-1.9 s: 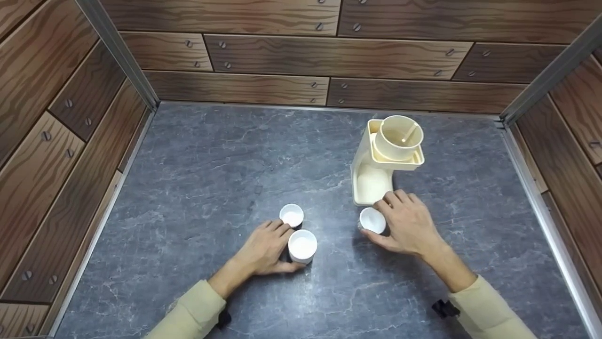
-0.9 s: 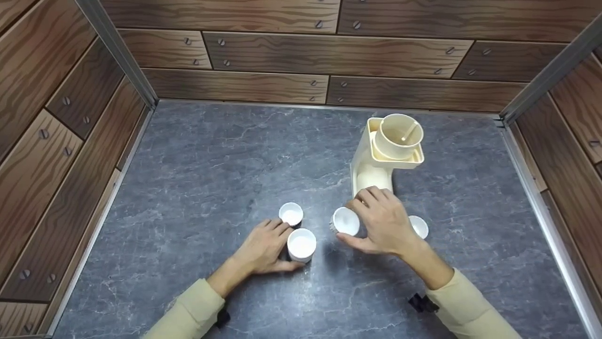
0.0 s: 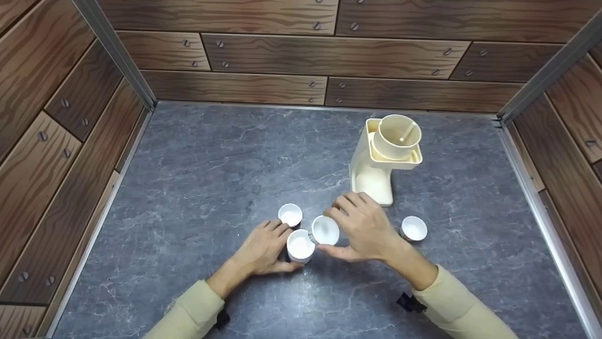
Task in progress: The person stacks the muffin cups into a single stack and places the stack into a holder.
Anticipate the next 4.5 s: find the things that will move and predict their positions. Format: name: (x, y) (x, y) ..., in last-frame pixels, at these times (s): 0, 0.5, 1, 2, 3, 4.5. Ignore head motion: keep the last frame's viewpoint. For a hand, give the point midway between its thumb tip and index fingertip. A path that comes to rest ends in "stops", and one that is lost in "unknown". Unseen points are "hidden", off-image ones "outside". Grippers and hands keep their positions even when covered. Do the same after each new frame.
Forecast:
white muffin cup: (325, 231) (315, 234) (310, 239) (303, 242) stops
right hand: (331, 233) (322, 237) (316, 241) (310, 244) (308, 246) (328, 247)

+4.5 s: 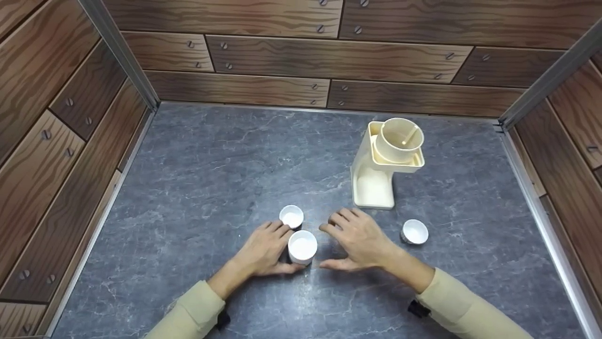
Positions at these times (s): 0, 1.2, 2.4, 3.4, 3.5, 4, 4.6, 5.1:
white muffin cup: (414, 233) (414, 233) (414, 233) (413, 232) (413, 232) (404, 231) (389, 231) (377, 230)
right hand: (329, 249) (378, 236) (408, 231) (417, 236) (416, 236) (408, 235) (393, 234) (381, 233)

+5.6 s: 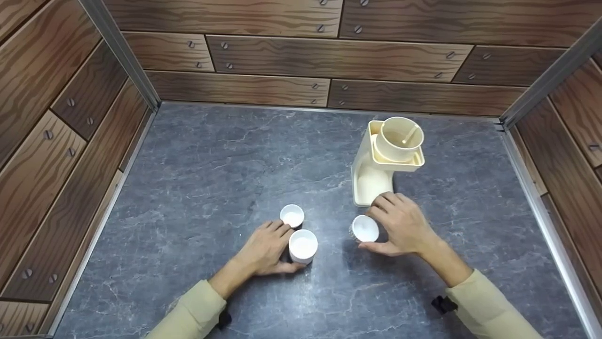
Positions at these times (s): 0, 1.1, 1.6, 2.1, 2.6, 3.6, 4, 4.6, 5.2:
white muffin cup: (365, 229) (333, 232) (318, 236) (310, 238) (305, 242) stops
left hand: (309, 251) (309, 251) (309, 252) (310, 251) (310, 250) (310, 251) (303, 247) (294, 231) (296, 218)
right hand: (371, 233) (340, 238) (326, 241) (318, 242) (313, 246) stops

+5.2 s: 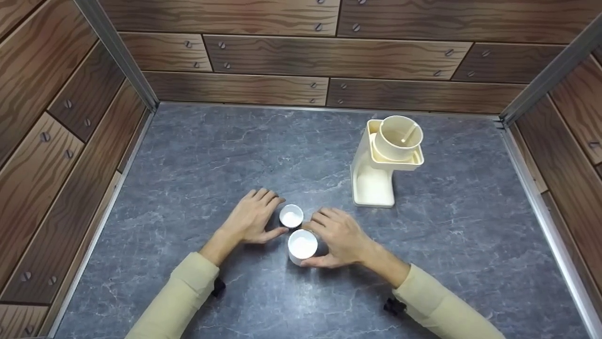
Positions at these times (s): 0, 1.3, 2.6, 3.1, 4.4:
white muffin cup: (291, 217) (289, 217) (279, 224) (282, 229) (301, 241)
left hand: (295, 218) (300, 221) (289, 229) (293, 232) (312, 244)

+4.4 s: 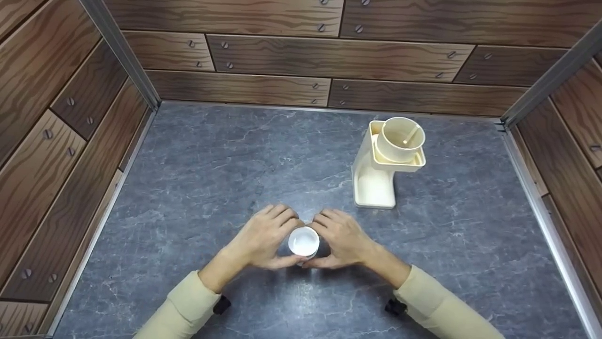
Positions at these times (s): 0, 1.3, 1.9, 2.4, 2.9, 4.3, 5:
stack of white muffin cups: (304, 248) (303, 246) (305, 245) (314, 241) (327, 232) (373, 188) (399, 152)
white muffin cup: (303, 241) (303, 244) (305, 244) (314, 238) (327, 230) (375, 186) (400, 149)
left hand: (313, 245) (308, 250) (309, 251) (317, 245) (329, 238) (368, 192) (391, 158)
right hand: (314, 251) (317, 255) (317, 254) (327, 248) (340, 241) (379, 196) (405, 164)

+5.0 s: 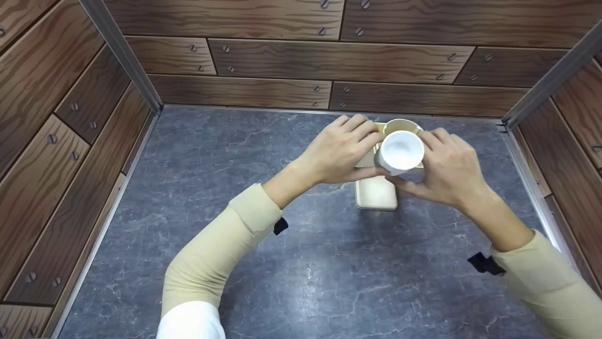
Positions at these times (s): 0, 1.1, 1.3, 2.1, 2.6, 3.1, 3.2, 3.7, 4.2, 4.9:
stack of white muffin cups: (400, 153) (420, 121) (421, 120) (420, 123) (417, 122) (415, 122) (415, 122) (412, 124) stops
white muffin cup: (402, 151) (424, 116) (426, 114) (424, 117) (421, 114) (419, 115) (418, 115) (415, 116) (412, 117) (410, 120)
left hand: (392, 160) (410, 132) (411, 131) (409, 135) (406, 135) (404, 136) (404, 137) (402, 138) stops
right hand: (406, 165) (425, 139) (424, 137) (422, 140) (418, 138) (416, 139) (416, 140) stops

